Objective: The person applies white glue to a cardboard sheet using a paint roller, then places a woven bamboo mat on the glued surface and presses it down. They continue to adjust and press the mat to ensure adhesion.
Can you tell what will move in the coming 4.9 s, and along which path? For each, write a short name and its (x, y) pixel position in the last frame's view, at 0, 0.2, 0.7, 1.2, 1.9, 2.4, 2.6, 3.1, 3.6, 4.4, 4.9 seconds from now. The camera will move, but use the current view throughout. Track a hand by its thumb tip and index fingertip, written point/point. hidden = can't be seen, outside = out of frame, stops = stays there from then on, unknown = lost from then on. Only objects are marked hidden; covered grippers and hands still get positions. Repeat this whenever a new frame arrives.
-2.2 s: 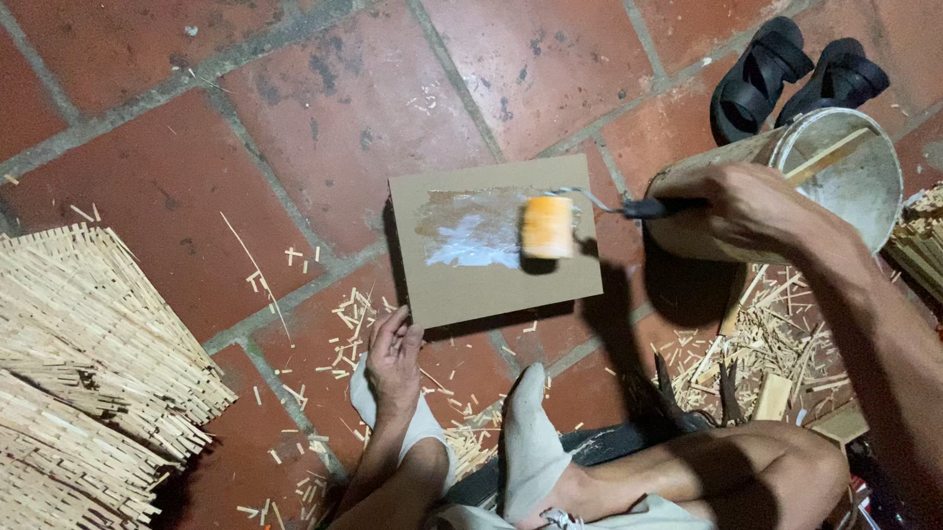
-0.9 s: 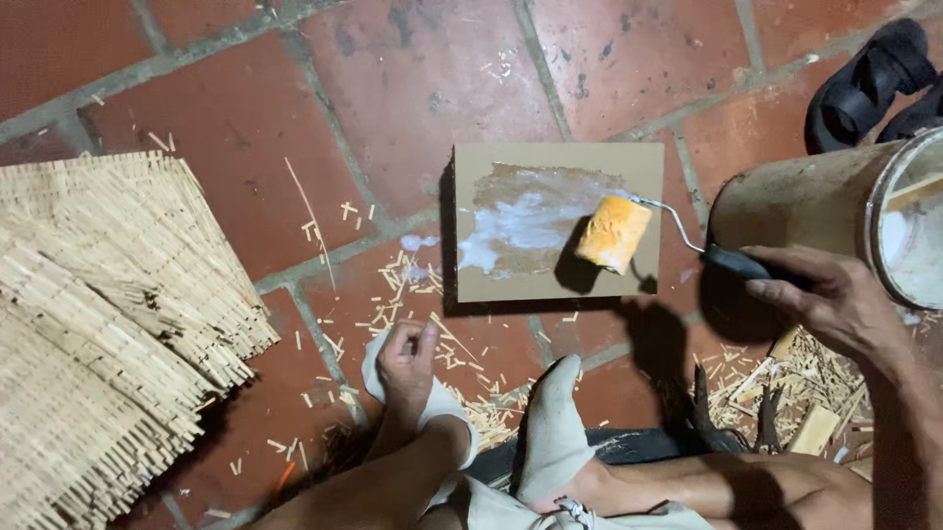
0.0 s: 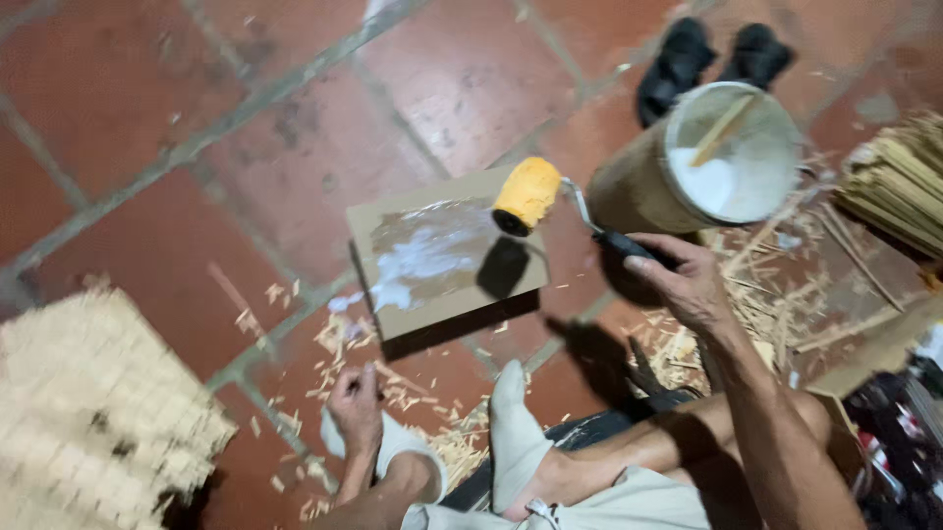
orange paint roller with black handle: (526, 196) (577, 174) (771, 150) (711, 171) (709, 193) (693, 184) (679, 187) (666, 179) (657, 191) (664, 190) (665, 189)
long flat bamboo strip: (702, 261) (702, 261) (702, 261) (702, 261) (725, 257) (716, 258) (761, 241) (847, 202) (768, 209) (782, 197) (786, 171)
left hand: (369, 368)/(373, 383) (364, 366)/(369, 383) (366, 364)/(362, 393) (625, 294)/(601, 276) (666, 278)/(646, 289) (651, 266)/(642, 287) (637, 263)/(630, 290) (640, 251)/(623, 272) (627, 252)/(599, 271) (630, 252)/(610, 268) (626, 249)/(606, 267)
right hand: (631, 263)/(626, 240) (677, 268)/(673, 244) (791, 285)/(801, 263) (630, 292)/(666, 272) (717, 252)/(718, 251) (704, 270)/(711, 261) (748, 264)/(763, 263) (829, 248)/(814, 246) (797, 247)/(786, 259) (807, 220)/(806, 232) (831, 182)/(843, 197)

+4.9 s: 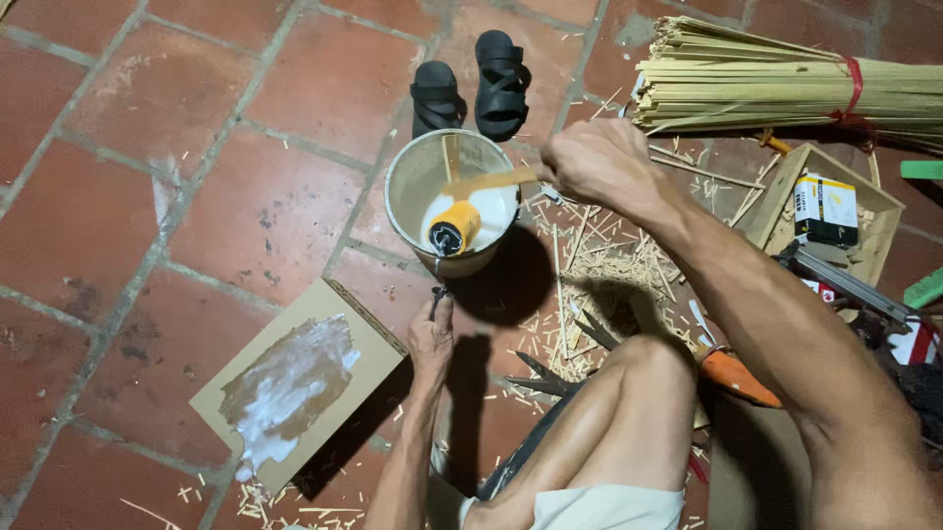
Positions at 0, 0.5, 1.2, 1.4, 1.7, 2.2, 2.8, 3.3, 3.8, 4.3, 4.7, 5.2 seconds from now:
orange paint roller with black handle: (454, 228) (454, 226) (449, 223) (447, 213) (445, 216) (444, 212) (444, 228) (443, 225) (443, 226) (447, 225) (454, 231) (456, 232)
long flat bamboo strip: (508, 178) (510, 222) (514, 227) (487, 243) (521, 220) (530, 239) (509, 233) (499, 232) (506, 231) (516, 208) (533, 236) (532, 225)
left hand: (446, 298)/(450, 316) (469, 301)/(489, 326) (468, 296)/(496, 315) (469, 283)/(501, 304) (465, 293)/(495, 313) (423, 291)/(414, 305) (443, 304)/(443, 324) (450, 303)/(459, 326) (451, 302)/(462, 324) (447, 297)/(455, 315) (421, 303)/(410, 307) (435, 302)/(430, 317)
right hand: (547, 168)/(569, 171) (544, 244)/(554, 251) (548, 245)/(558, 254) (536, 262)/(542, 267) (560, 246)/(564, 252) (573, 258)/(573, 262) (552, 251)/(554, 256) (552, 236)/(544, 245) (545, 250)/(548, 254) (561, 233)/(567, 237) (582, 249)/(583, 250) (586, 242)/(584, 243)

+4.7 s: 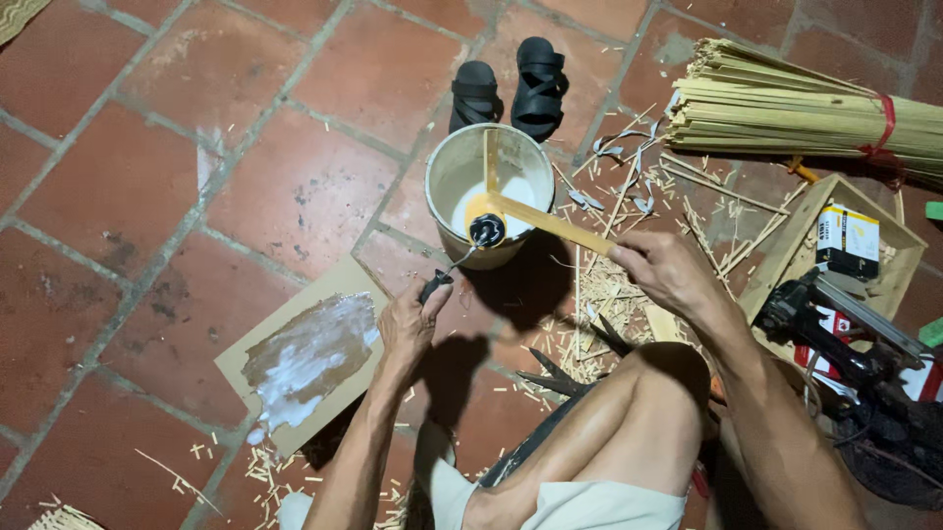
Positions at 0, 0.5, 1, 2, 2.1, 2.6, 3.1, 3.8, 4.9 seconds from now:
orange paint roller with black handle: (485, 222) (485, 224) (484, 224) (499, 217) (499, 216) (502, 213) (500, 214) (491, 220) (484, 223)
long flat bamboo strip: (567, 230) (565, 220) (544, 192) (551, 188) (544, 193) (544, 197) (547, 205) (546, 200) (538, 186)
left hand: (446, 288)/(433, 292) (459, 289)/(451, 304) (456, 291)/(440, 302) (430, 259)/(392, 255) (432, 257)/(395, 250) (433, 242)/(397, 229) (433, 243)/(399, 229) (429, 263)/(390, 263) (436, 288)/(411, 294)
right hand: (611, 249)/(611, 251) (615, 243)/(611, 245) (587, 199)/(591, 201) (603, 179)/(604, 181) (589, 185)/(593, 184) (593, 181)/(601, 185) (601, 193)/(605, 194) (587, 205)/(593, 210) (591, 194)/(594, 196)

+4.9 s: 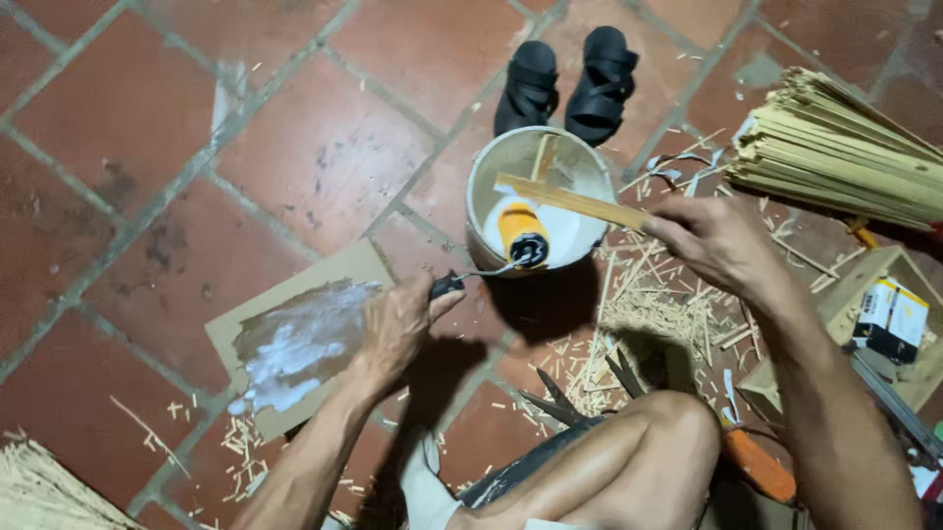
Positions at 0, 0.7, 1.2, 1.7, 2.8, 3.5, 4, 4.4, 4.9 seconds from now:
orange paint roller with black handle: (522, 236) (519, 227) (518, 226) (520, 221) (510, 219) (516, 228) (512, 231) (524, 225) (534, 221)
long flat bamboo strip: (589, 206) (599, 201) (553, 252) (575, 237) (558, 245) (585, 252) (587, 254) (622, 218) (602, 237)
left hand: (457, 296)/(428, 296) (484, 305)/(480, 306) (507, 314)/(517, 339) (507, 309)/(520, 342) (494, 303)/(500, 337) (487, 307)/(484, 336) (485, 306)/(480, 323) (472, 300)/(444, 294) (435, 223)/(429, 214)
right hand: (648, 229)/(649, 230) (642, 225)/(644, 214) (594, 297)/(594, 280) (620, 304)/(602, 263) (594, 325)/(591, 275) (619, 309)/(606, 268) (653, 278)/(600, 251) (698, 277)/(666, 242) (707, 274)/(645, 243)

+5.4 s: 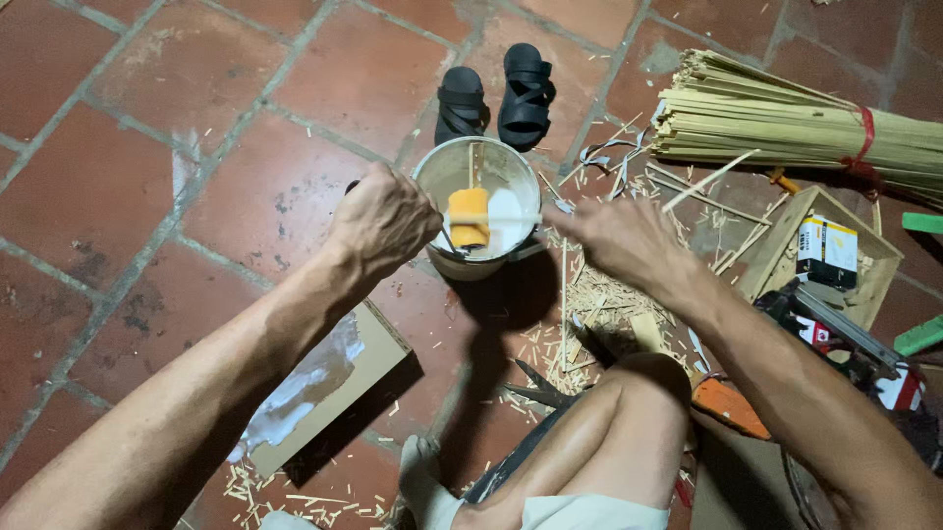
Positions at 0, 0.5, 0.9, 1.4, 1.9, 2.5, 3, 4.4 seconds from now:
orange paint roller with black handle: (469, 218) (476, 227) (476, 227) (469, 224) (437, 203) (471, 227) (412, 197) (77, 346)
long flat bamboo strip: (523, 219) (516, 187) (513, 173) (527, 194) (523, 220) (517, 258) (597, 226) (593, 288)
short wooden glue stirring stick: (476, 163) (476, 163) (476, 163) (476, 163) (476, 163) (476, 163) (476, 163) (488, 226)
left hand: (411, 210)/(386, 223) (438, 214)/(420, 215) (440, 211)/(419, 212) (395, 224)/(377, 229) (406, 278)/(415, 320) (449, 298)/(470, 327) (415, 296)/(440, 306) (164, 509)/(126, 522)
right hand: (598, 214)/(543, 213) (560, 185)/(533, 172) (552, 170)/(564, 181) (585, 213)/(567, 192) (572, 266)/(563, 243) (546, 296)/(535, 255) (618, 268)/(616, 245) (503, 206)/(512, 201)

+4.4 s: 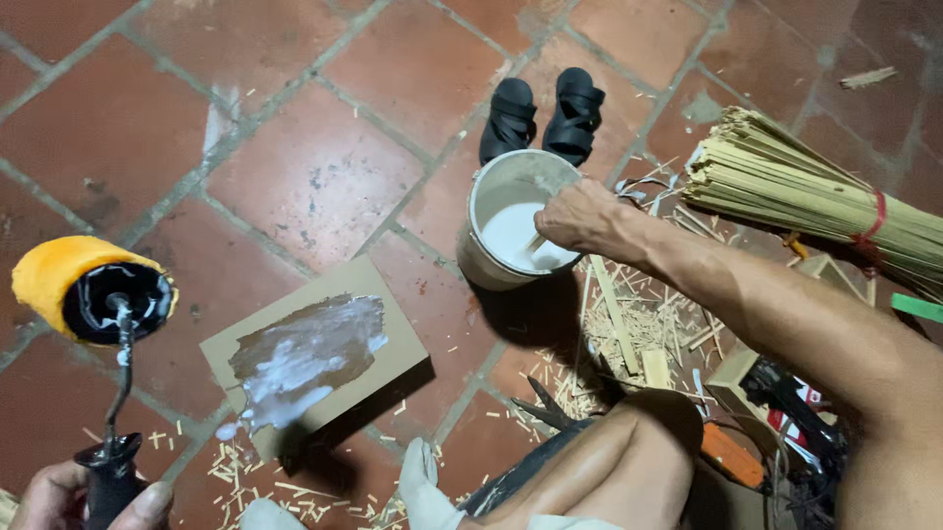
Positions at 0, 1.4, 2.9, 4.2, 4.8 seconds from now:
orange paint roller with black handle: (91, 291) (144, 261) (25, 260) (202, 243) (382, 248)
short wooden glue stirring stick: (538, 240) (556, 238) (557, 237) (547, 213) (551, 198)
left hand: (157, 481)/(113, 490) (169, 467)/(150, 446) (84, 468)/(59, 469) (167, 453)/(159, 417) (322, 414)/(320, 377)
right hand: (554, 224)/(562, 220) (589, 235)/(581, 229) (582, 229)/(586, 219) (566, 212)/(568, 215) (588, 175)/(595, 171)

